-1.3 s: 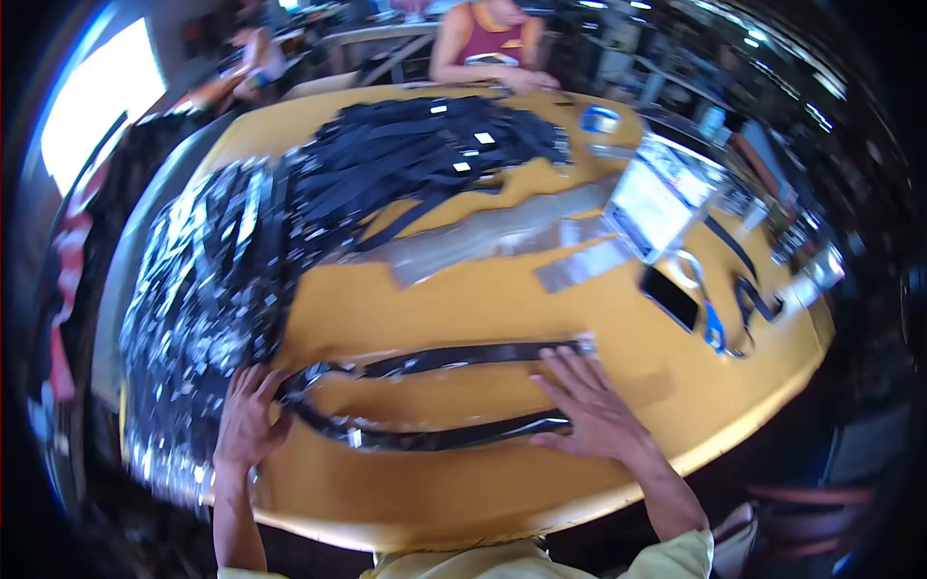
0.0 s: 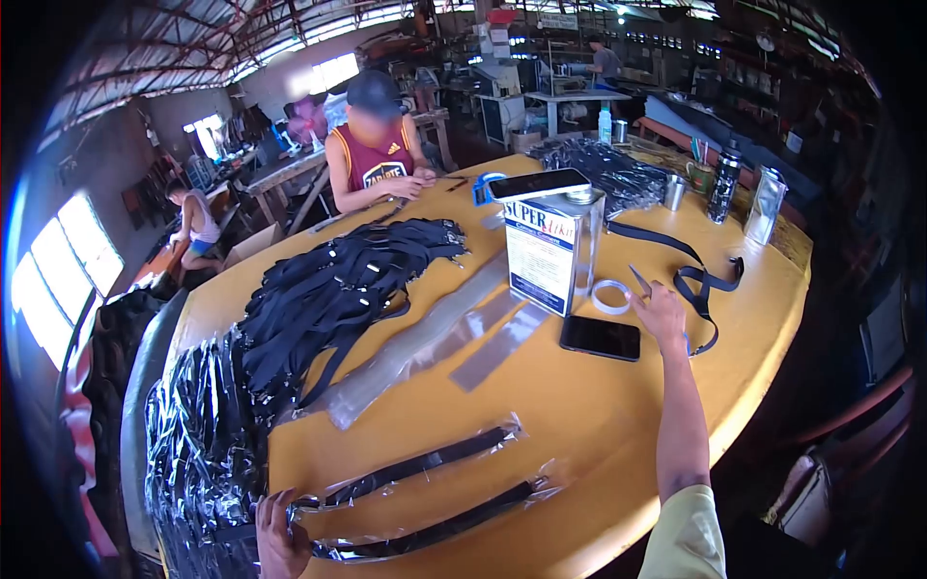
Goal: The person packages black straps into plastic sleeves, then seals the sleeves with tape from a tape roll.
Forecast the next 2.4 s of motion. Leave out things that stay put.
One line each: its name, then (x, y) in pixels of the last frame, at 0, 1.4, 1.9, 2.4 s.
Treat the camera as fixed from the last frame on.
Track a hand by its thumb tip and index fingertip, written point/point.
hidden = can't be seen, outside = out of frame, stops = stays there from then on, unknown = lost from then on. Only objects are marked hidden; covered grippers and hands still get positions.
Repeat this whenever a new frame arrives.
clear tape roll: (611, 297) (463, 368) (310, 450) (336, 396)
blue-handled scissors: (646, 288) (507, 356) (343, 507) (361, 496)
left hand: (293, 531)/(291, 495) (352, 521)/(341, 493) (283, 469)/(283, 421) (304, 435)/(237, 367)
right hand: (629, 296)/(644, 294) (502, 352)/(522, 312) (332, 462)/(325, 401) (332, 451)/(347, 356)

